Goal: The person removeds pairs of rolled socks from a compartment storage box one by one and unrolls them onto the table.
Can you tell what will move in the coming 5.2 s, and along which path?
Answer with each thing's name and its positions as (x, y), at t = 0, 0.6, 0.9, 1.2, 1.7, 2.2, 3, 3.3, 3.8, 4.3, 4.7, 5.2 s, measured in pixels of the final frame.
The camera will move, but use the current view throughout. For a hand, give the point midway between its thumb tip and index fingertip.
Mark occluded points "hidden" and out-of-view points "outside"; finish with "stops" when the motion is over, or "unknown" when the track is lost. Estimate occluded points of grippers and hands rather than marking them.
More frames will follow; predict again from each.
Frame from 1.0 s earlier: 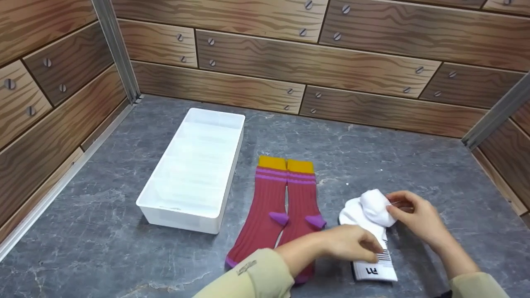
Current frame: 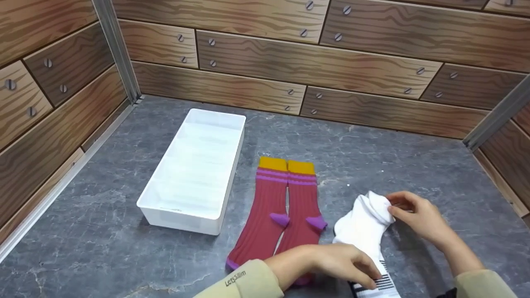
white sock with black stripes: (364, 234) (365, 230) (366, 231) (364, 235) (363, 235) (372, 220) (391, 217) (388, 226) (387, 225) (384, 225) (375, 227) (369, 227)
white sock with black stripes: hidden hidden hidden hidden hidden hidden (429, 273) (413, 289) (406, 287) (379, 278) (347, 267) (335, 265)
left hand: (381, 283) (383, 259) (386, 276) (385, 290) outside (367, 257) (362, 213) (363, 204) (380, 218) (378, 204) (375, 203) (367, 195)
right hand: (389, 203) (378, 215) (384, 204) (383, 204) (385, 206) (414, 217) (429, 258) (411, 269) (414, 251) (401, 262) (372, 265) (387, 241)

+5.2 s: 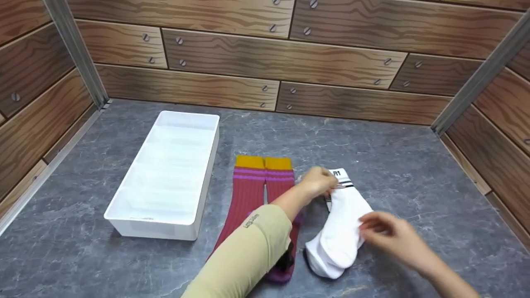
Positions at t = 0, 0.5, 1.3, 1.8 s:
left hand: (342, 186) (332, 174) (339, 173) unknown
right hand: (363, 229) (375, 214) (374, 208) unknown

